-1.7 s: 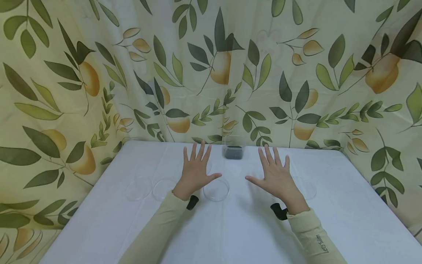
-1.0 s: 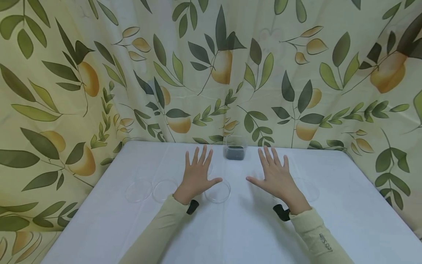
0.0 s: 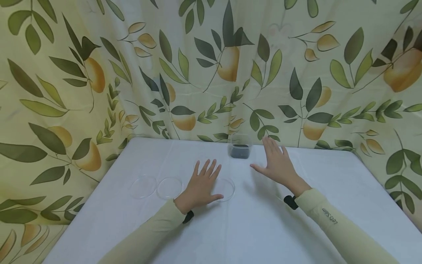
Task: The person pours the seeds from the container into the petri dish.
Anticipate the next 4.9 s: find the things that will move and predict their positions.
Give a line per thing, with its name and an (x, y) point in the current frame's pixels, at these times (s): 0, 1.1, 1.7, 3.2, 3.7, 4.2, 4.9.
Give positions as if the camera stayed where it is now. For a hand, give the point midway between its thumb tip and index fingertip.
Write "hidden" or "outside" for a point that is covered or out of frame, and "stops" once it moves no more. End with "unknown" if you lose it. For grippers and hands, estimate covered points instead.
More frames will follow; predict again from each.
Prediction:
left hand: (229, 180) (229, 187) (228, 187) (224, 187) stops
right hand: (264, 151) (255, 140) (256, 139) (252, 145) stops

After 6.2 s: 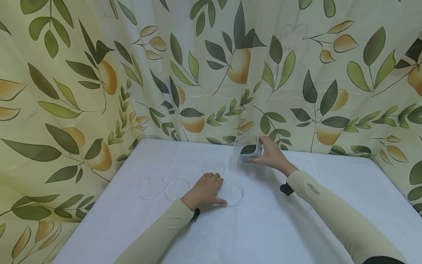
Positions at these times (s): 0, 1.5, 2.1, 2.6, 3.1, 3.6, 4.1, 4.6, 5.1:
clear square plastic seed container: (248, 149) (246, 159) (245, 163) (245, 164) (244, 167) (243, 169) stops
right hand: (260, 150) (258, 160) (258, 162) (258, 163) (257, 165) (256, 167) stops

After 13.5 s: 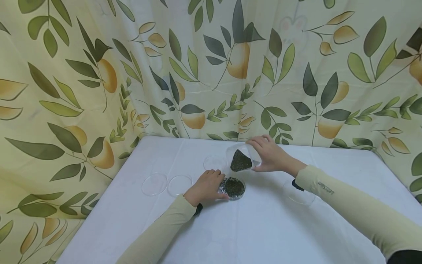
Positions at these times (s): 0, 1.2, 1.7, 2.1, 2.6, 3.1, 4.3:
clear square plastic seed container: (243, 157) (244, 151) (241, 151) (242, 152) (246, 152) (251, 153) (251, 153)
right hand: (256, 155) (258, 149) (255, 149) (256, 150) (261, 151) (265, 153) (266, 154)

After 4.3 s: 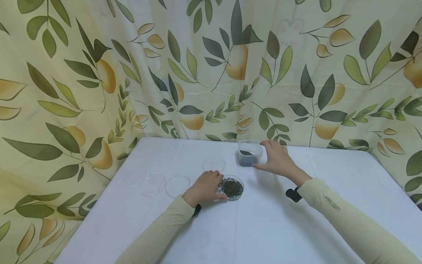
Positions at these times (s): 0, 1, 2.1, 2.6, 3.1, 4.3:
left hand: (233, 187) (233, 187) (233, 188) (232, 186) (220, 163) (217, 163)
right hand: (264, 155) (247, 183) (244, 187) stops

